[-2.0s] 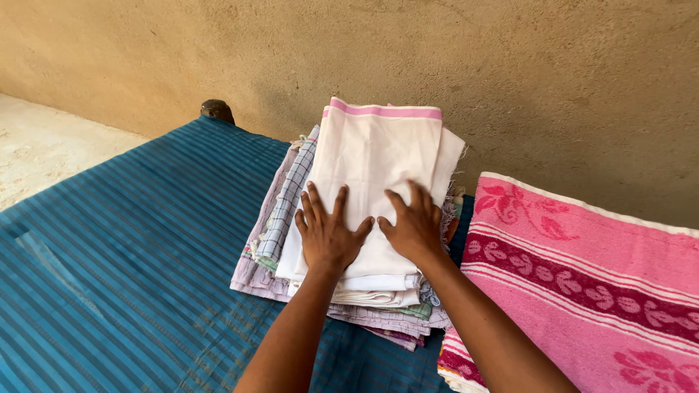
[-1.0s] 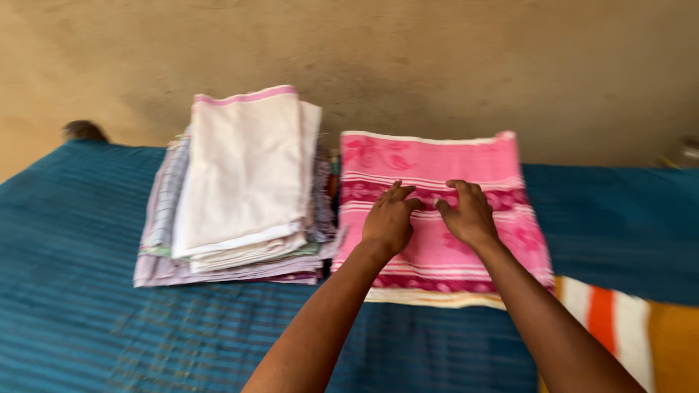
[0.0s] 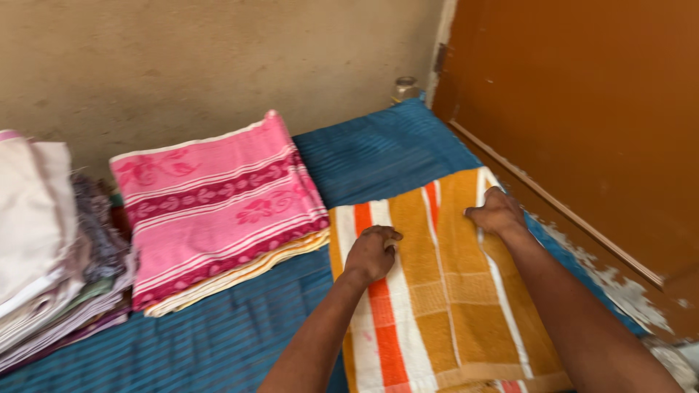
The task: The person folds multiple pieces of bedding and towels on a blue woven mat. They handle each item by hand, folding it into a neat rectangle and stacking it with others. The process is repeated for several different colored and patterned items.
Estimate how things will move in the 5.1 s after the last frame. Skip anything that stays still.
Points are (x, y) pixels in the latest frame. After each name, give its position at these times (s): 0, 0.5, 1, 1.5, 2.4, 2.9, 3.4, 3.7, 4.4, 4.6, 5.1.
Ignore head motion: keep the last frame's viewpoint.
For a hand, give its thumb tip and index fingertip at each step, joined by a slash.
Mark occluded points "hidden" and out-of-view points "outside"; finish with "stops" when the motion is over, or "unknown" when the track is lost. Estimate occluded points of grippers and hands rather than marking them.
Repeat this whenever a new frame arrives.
mustard towel with orange and white stripes: (442, 286) (460, 282) (473, 276) (475, 275) (462, 287) (463, 290) (421, 235) (336, 198) (242, 176) (246, 180) (233, 185)
left hand: (391, 249)/(399, 237) (440, 246)/(423, 220) (439, 239)/(420, 220) (437, 240)/(421, 221) (393, 247)/(367, 225) (392, 272)/(372, 245) (340, 211)/(318, 182) (250, 177)/(223, 148) (160, 180)/(156, 206) (168, 196)/(178, 206) (163, 215)/(148, 208)
right hand: (465, 212)/(483, 204) (479, 223)/(482, 224) (514, 235)/(531, 240) (547, 252)/(542, 240) (479, 226)/(486, 214) (503, 248)/(521, 226) (475, 198)/(473, 175) (397, 153)/(394, 146) (295, 145)/(300, 156) (301, 146)/(297, 161) (286, 167)/(286, 160)

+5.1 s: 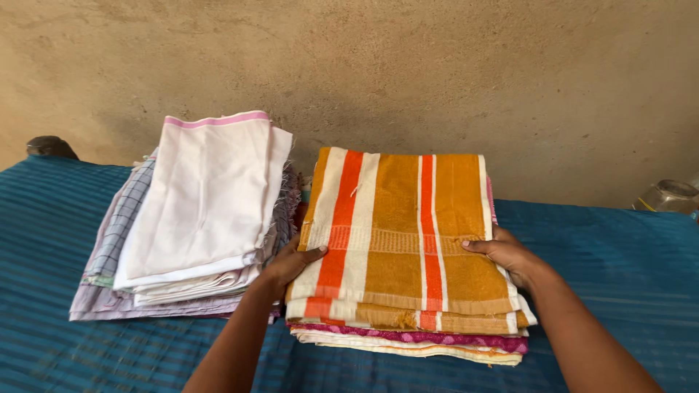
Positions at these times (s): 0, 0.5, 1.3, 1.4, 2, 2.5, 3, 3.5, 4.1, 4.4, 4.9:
mustard towel with orange and white stripes: (401, 242) (405, 242) (410, 243) (410, 243) (410, 243) (410, 243) (414, 245) (413, 247) (440, 253) (433, 249) (440, 251)
pink floral towel stack: (406, 338) (406, 338) (406, 338) (406, 338) (406, 338) (406, 338) (415, 338) (413, 346) (446, 354) (436, 350) (439, 353)
left hand: (330, 247)/(319, 229) (333, 249)/(313, 232) (350, 212)/(356, 169) (375, 198)/(374, 164) (392, 176)/(385, 161) (373, 185)/(355, 164) (354, 223)/(328, 220) (346, 238)/(315, 242) (365, 255)/(331, 258) (372, 263)/(330, 246) (426, 298)/(418, 264)
right hand: (462, 244)/(462, 233) (472, 245)/(483, 241) (443, 212)/(468, 176) (416, 209)/(428, 177) (381, 206)/(391, 174) (413, 195)/(434, 173) (463, 228)/(509, 221) (483, 251)/(492, 265) (505, 259)/(540, 257) (508, 262)/(508, 242) (428, 292)/(433, 263)

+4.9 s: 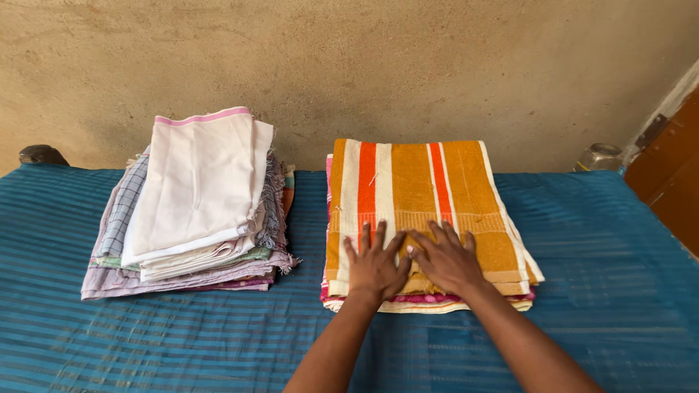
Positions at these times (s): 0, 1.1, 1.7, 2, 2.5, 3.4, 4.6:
left hand: (411, 255)/(402, 228) (386, 268)/(345, 235) (387, 270)/(344, 236) (390, 269)/(347, 235) (367, 273)/(336, 241) (245, 307)/(214, 285) (230, 312)/(159, 287)
right hand: (412, 252)/(415, 228) (480, 247)/(522, 236) (495, 254)/(495, 270) (499, 258)/(499, 268) (495, 256)/(504, 261) (318, 274)/(322, 245) (268, 273)/(269, 279)

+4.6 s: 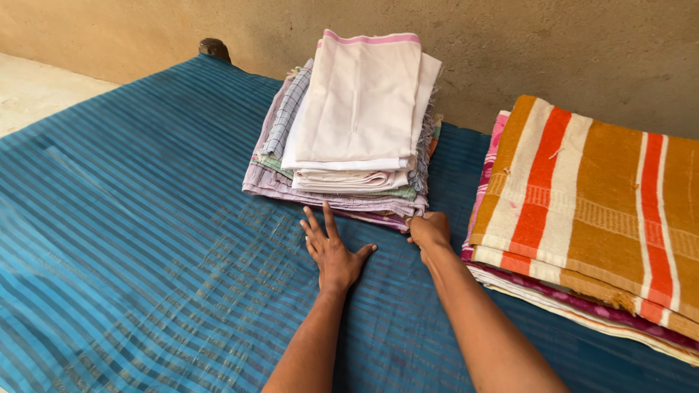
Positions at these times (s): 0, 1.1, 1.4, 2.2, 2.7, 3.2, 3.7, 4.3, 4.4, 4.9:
white cloth with pink border: (358, 98) (358, 98) (358, 98) (358, 98) (358, 98) (358, 98) (358, 98) (358, 98) (358, 98) (385, 106)
stack of folded lilac, checked and white cloths: (344, 183) (354, 199) (353, 202) (352, 201) (352, 201) (352, 201) (352, 201) (360, 225) (361, 226) (364, 221)
left hand: (375, 248)/(321, 201) (374, 245)/(325, 203) (375, 245)/(326, 205) (374, 243)/(324, 206) (369, 242)/(329, 206) (363, 242)/(329, 207) (328, 175)/(307, 157) (371, 123)/(356, 122) (362, 121)/(348, 115) (327, 114)/(296, 115)
right hand: (409, 221)/(409, 227) (452, 195)/(446, 187) (443, 169)/(428, 172) (378, 180)/(374, 155) (380, 184)/(374, 160) (381, 184)/(375, 159) (386, 176)/(387, 151) (454, 152)/(455, 152) (450, 149)/(444, 153) (439, 135)/(432, 146)

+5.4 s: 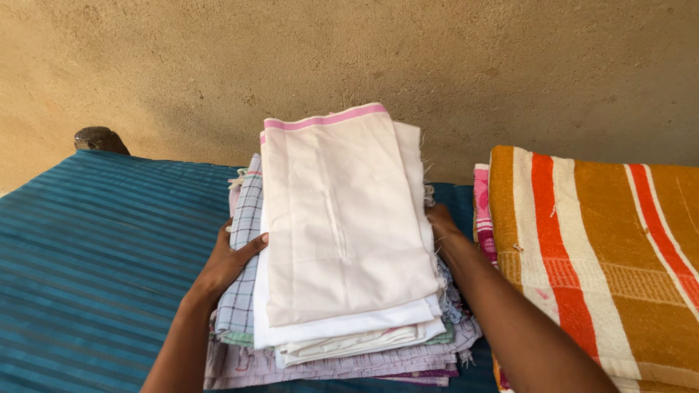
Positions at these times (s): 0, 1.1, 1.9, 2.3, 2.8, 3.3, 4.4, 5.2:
white cloth with pink border: (344, 213) (364, 226) (368, 236) (368, 245) (368, 248) (369, 251) (367, 249) (365, 229)
stack of folded lilac, checked and white cloths: (349, 347) (366, 344) stops
left hand: (270, 238)/(231, 223) (312, 269)/(291, 251) (298, 290)/(273, 283) (290, 310)/(296, 314) (290, 295)/(275, 291) (307, 306)/(303, 299) (328, 313)/(309, 329) (327, 180)/(286, 152)
right hand: (409, 207)/(406, 214) (434, 242)/(455, 222) (384, 348)/(387, 285) (365, 336)/(366, 299) (369, 341)/(370, 310) (358, 340)/(358, 311) (352, 343)/(353, 321) (377, 171)/(386, 155)

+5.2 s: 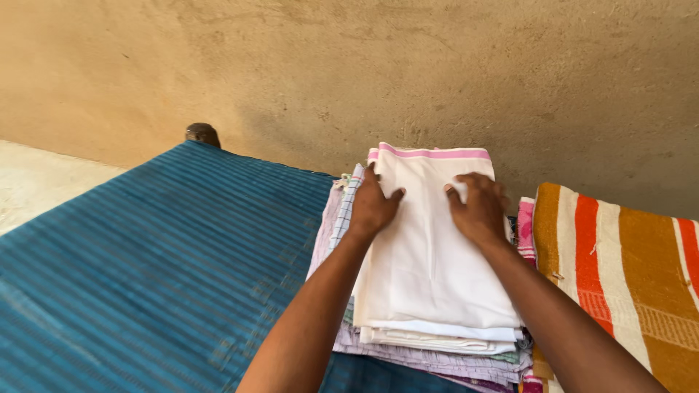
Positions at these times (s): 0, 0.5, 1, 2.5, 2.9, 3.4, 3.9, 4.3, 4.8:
white cloth with pink border: (435, 240) (429, 237) (432, 241) (421, 224) (433, 229) stops
left hand: (403, 191)/(370, 162) (396, 193)/(375, 186) (390, 195)/(386, 202) (412, 127)/(415, 138) (438, 141)/(431, 142) (434, 171)/(420, 160) (435, 178)/(437, 154) (423, 178)/(412, 159) (417, 184)/(391, 163)
right hand: (449, 191)/(459, 178) (439, 181)/(438, 174) (400, 206)/(396, 194) (413, 153)/(413, 148) (481, 123)/(463, 133) (466, 161)/(478, 136) (438, 158)/(437, 131) (426, 173)/(435, 154) (438, 181)/(459, 162)

